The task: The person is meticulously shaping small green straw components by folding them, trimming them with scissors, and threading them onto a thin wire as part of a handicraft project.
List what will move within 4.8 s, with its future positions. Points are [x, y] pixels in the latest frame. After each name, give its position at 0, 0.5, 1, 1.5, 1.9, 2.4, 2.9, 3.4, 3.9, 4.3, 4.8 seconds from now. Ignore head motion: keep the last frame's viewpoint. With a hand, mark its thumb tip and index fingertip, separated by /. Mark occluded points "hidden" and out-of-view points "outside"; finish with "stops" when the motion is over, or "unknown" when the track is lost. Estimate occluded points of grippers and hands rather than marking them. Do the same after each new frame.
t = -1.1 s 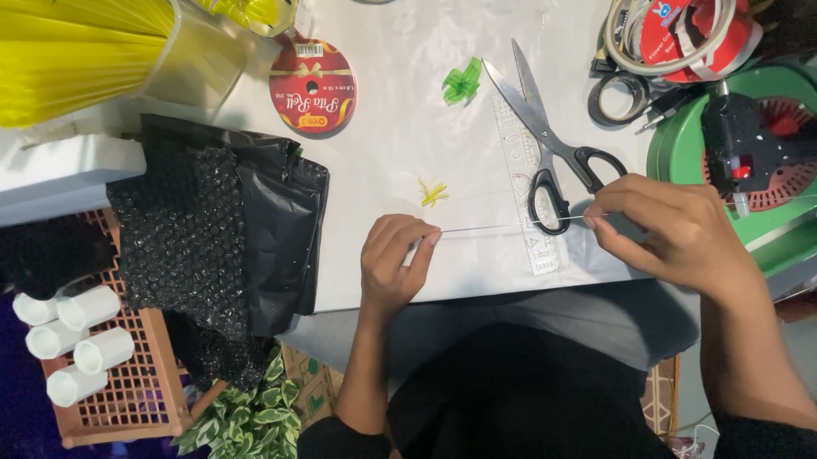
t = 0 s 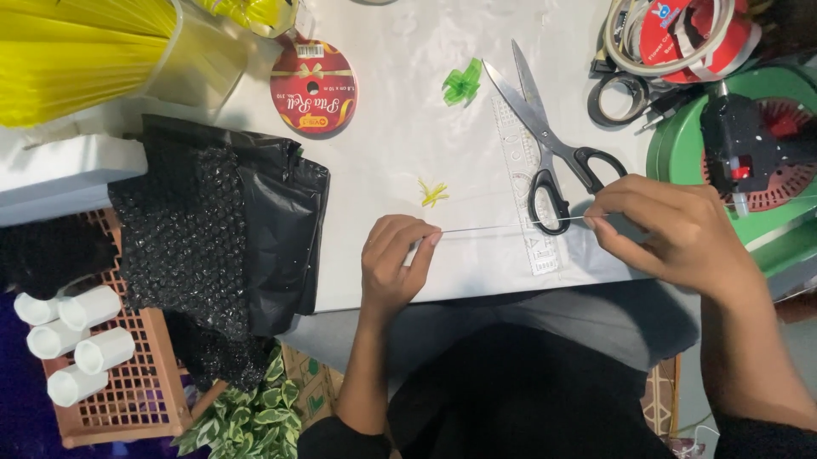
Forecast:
left hand: [432, 231]/[434, 235] [433, 231]/[434, 235] [433, 231]/[434, 237] [432, 232]/[435, 236] [431, 231]/[434, 236] [431, 232]/[434, 235] [431, 231]/[434, 234] [431, 232]/[433, 233] [422, 235]/[423, 222] [387, 231]/[396, 214] [388, 230]/[399, 215]
right hand: [591, 222]/[594, 217] [592, 221]/[596, 219] [592, 220]/[596, 219] [591, 221]/[596, 219] [596, 220]/[599, 218] [610, 219]/[616, 214] [616, 218]/[623, 212] [617, 219]/[620, 212] [624, 217]/[623, 211] stops

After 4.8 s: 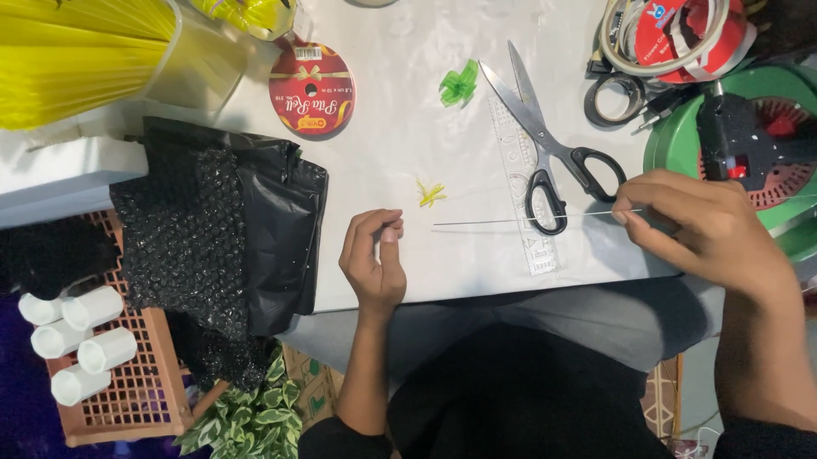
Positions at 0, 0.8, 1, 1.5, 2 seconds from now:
thin metal wire: [571, 215] [571, 217] [571, 217] [572, 216] [599, 228]
left hand: [386, 230]/[397, 215] [388, 228]/[399, 216] [388, 228]/[399, 215] [389, 229]/[401, 218] [607, 226]/[603, 219]

